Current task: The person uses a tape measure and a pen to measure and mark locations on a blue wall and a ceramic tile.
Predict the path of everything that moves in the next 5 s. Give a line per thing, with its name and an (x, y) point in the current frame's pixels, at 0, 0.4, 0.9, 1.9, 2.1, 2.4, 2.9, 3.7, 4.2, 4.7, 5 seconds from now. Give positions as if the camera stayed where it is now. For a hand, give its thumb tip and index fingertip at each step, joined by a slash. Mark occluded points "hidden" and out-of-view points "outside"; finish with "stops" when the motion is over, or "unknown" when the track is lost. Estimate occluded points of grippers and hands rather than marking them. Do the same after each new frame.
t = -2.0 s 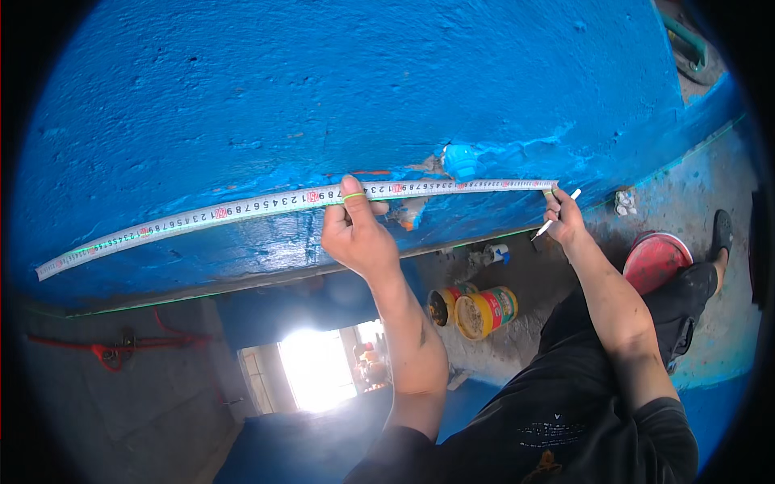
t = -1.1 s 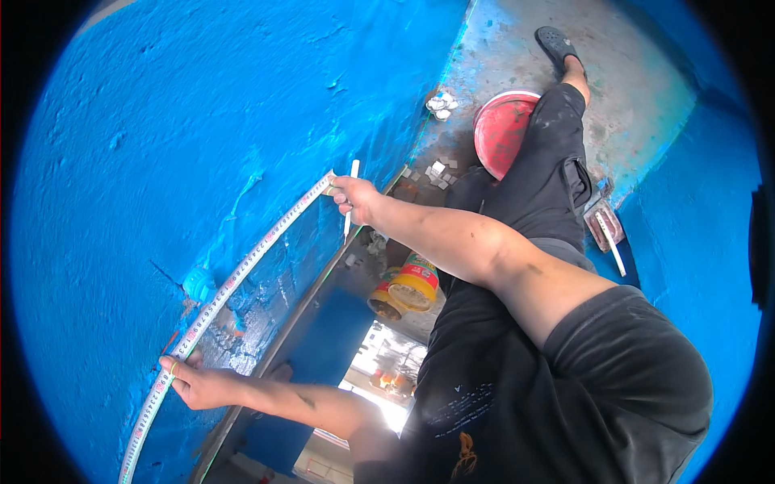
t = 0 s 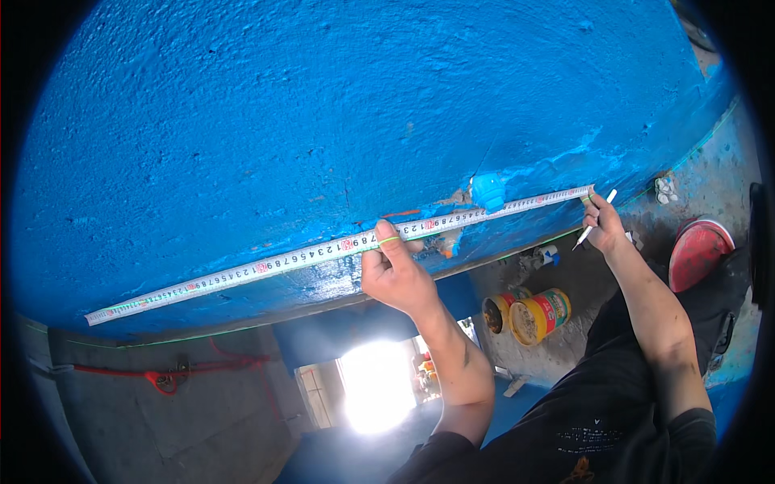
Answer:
white measuring tape strip: (357, 243) (357, 240) (356, 235) (347, 225) (348, 226) (347, 226) (381, 356) (420, 244) (402, 186) (406, 190) (406, 197)
white marker pen: (595, 219) (601, 223) (504, 259) (455, 226) (455, 229) (468, 238) (568, 345) hidden hidden hidden hidden
left hand: (380, 223)/(405, 237) (381, 222)/(404, 236) (392, 217)/(414, 227) (395, 213)/(415, 232) (393, 217)/(409, 224) (389, 211)/(410, 218) (372, 350)/(386, 349) (388, 306)/(395, 279) (379, 259)/(384, 242) (383, 249)/(397, 237) (391, 242)/(389, 260)
right hand: (591, 190)/(587, 192) (597, 193)/(592, 194) (504, 239)/(470, 245) (393, 233)/(394, 223) (390, 238)/(391, 227) (405, 238)/(412, 227) (559, 334)/(547, 321) outside unknown

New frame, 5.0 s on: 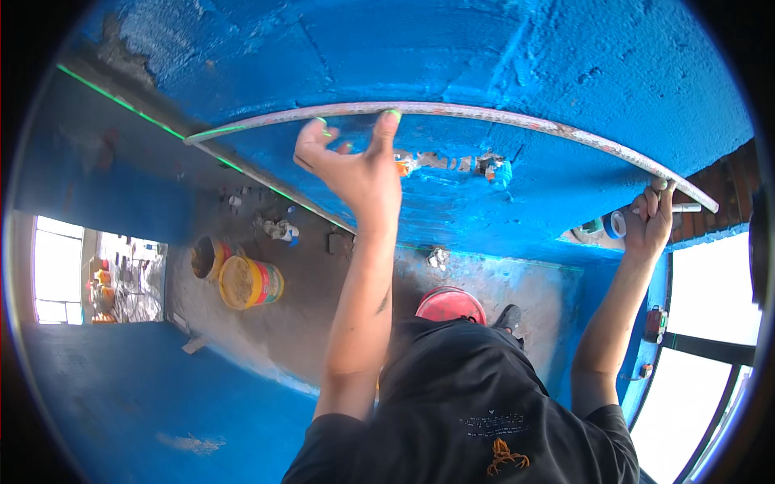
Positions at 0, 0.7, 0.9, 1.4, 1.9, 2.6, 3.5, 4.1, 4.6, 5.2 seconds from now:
white measuring tape strip: (454, 110) (453, 107) (465, 111) (483, 106) (459, 107) (419, 105) (463, 110) (478, 114) (486, 118) (492, 119)
white marker pen: (673, 208) (681, 213) (679, 212) (684, 211) (635, 246) (430, 168) (500, 179) (549, 193) (559, 191) (575, 189)
left hand: (394, 114)/(325, 119) (437, 116)/(322, 109) (437, 121)/(320, 109) unknown
right hand: (672, 187)/(665, 178) (679, 190)/(672, 184) (679, 190)/(672, 184) (683, 190)/(674, 180) (658, 232)/(629, 202) (407, 156)/(391, 126) (484, 162)/(476, 133) (533, 172)/(531, 149) (540, 168)/(537, 146) (551, 168)/(551, 145)

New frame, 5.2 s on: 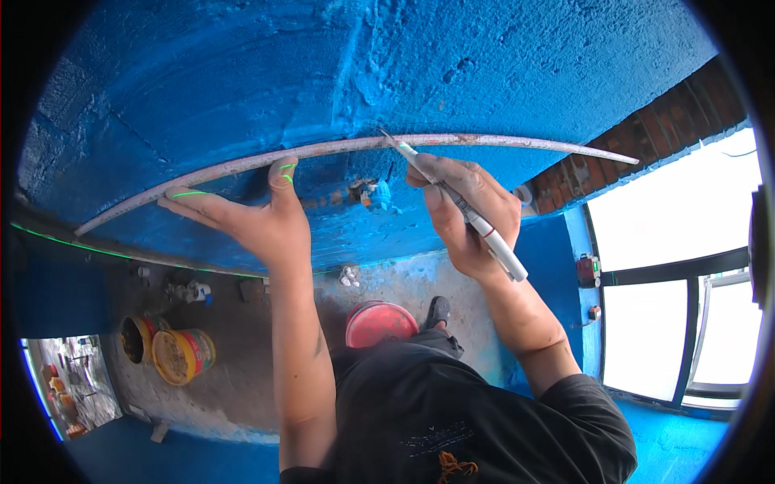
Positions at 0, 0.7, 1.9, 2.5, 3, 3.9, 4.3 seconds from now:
white measuring tape strip: (351, 144) (361, 144) (375, 149) hidden hidden hidden hidden
white marker pen: (460, 204) (508, 204) (485, 184) hidden hidden hidden hidden
left hand: (284, 157)/(168, 193) (280, 158)/(168, 193) (254, 186)/(155, 210) (281, 310)/(276, 300) (312, 376)/(315, 377) (317, 371)/(319, 372) (320, 373)/(319, 369)
right hand: (428, 186)/(422, 162) (480, 187)/(484, 162) (503, 158)/(506, 144) unknown

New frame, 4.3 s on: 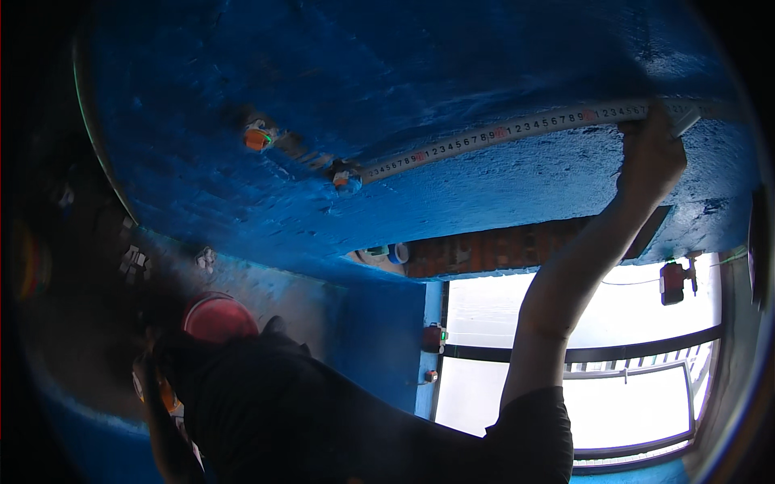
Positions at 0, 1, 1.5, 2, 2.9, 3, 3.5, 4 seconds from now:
white measuring tape strip: (605, 113) (599, 111) (598, 112) (600, 137) outside outside outside outside
white marker pen: (682, 123) (677, 121) (676, 121) (701, 148) hidden hidden hidden hidden
right hand: (645, 104)/(637, 120) (644, 98)/(624, 114) (647, 99)/(627, 117) (648, 122)/(668, 114) outside/(642, 12) outside/(644, 14) unknown

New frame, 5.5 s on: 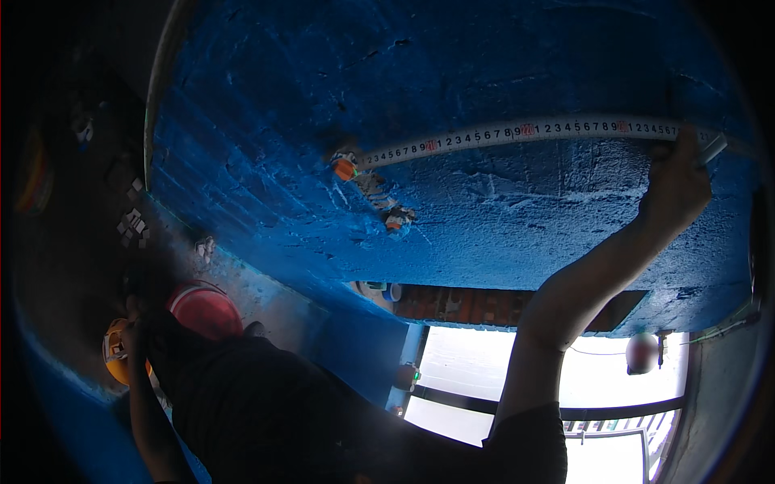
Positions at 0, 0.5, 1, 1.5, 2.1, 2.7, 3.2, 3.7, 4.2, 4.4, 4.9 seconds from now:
white measuring tape strip: (620, 126) (621, 125) (621, 126) (618, 127) (618, 133) (510, 281) hidden hidden (143, 39) (162, 30) (182, 28)
white marker pen: (708, 151) (709, 149) (708, 148) (708, 147) (703, 152) (536, 317) (202, 333) (139, 253) (242, 219) (285, 190) (304, 179)
left hand: (142, 316)/(141, 322) (144, 316)/(144, 319) (144, 312)/(144, 320) (143, 316)/(143, 320) (137, 314)/(137, 316) (142, 308)/(145, 313) (222, 330)/(220, 323) (35, 190)/(39, 198) (133, 19)/(136, 30) (148, 16)/(148, 30) (149, 7)/(151, 19)
right hand: (685, 124)/(665, 146) (683, 123)/(663, 147) (680, 120)/(662, 145) (681, 127)/(663, 146) (686, 134)/(664, 154) (542, 285)/(513, 283) (217, 330)/(201, 310) (133, 269)/(144, 266) (213, 206)/(214, 211) (277, 152)/(249, 155) (288, 144)/(271, 141)

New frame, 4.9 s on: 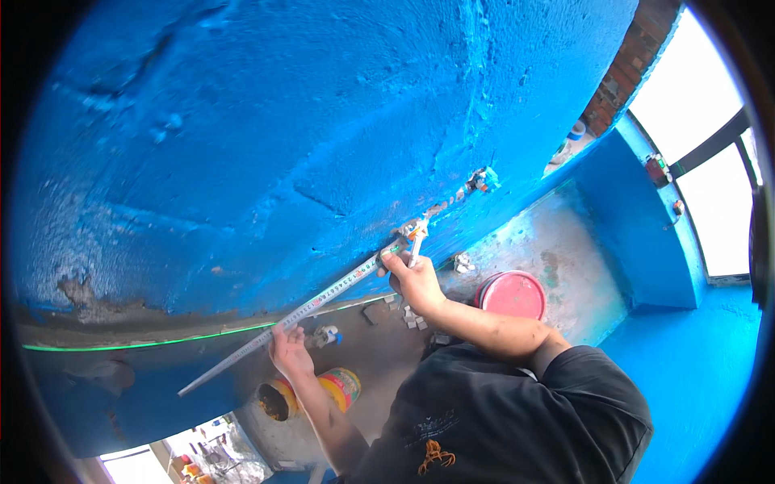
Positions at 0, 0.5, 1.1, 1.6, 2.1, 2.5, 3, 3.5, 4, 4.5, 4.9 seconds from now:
white measuring tape strip: (297, 316) (285, 321) (280, 320) (284, 314) stops
white marker pen: (418, 244) (429, 245) (428, 243) (423, 252) (457, 302) (511, 348) (500, 335) (507, 346) (500, 343) stops
left hand: (274, 329)/(281, 323) (278, 331)/(290, 328) (276, 321)/(275, 317) (279, 316)/(278, 315) stops
right hand: (388, 254)/(383, 264) (395, 252)/(394, 267) (407, 232)/(404, 244) (408, 230)/(405, 239) (444, 293)/(438, 298) (501, 347)/(497, 352) (490, 337)/(487, 345) (495, 346)/(493, 351) (488, 344)/(487, 349) stops

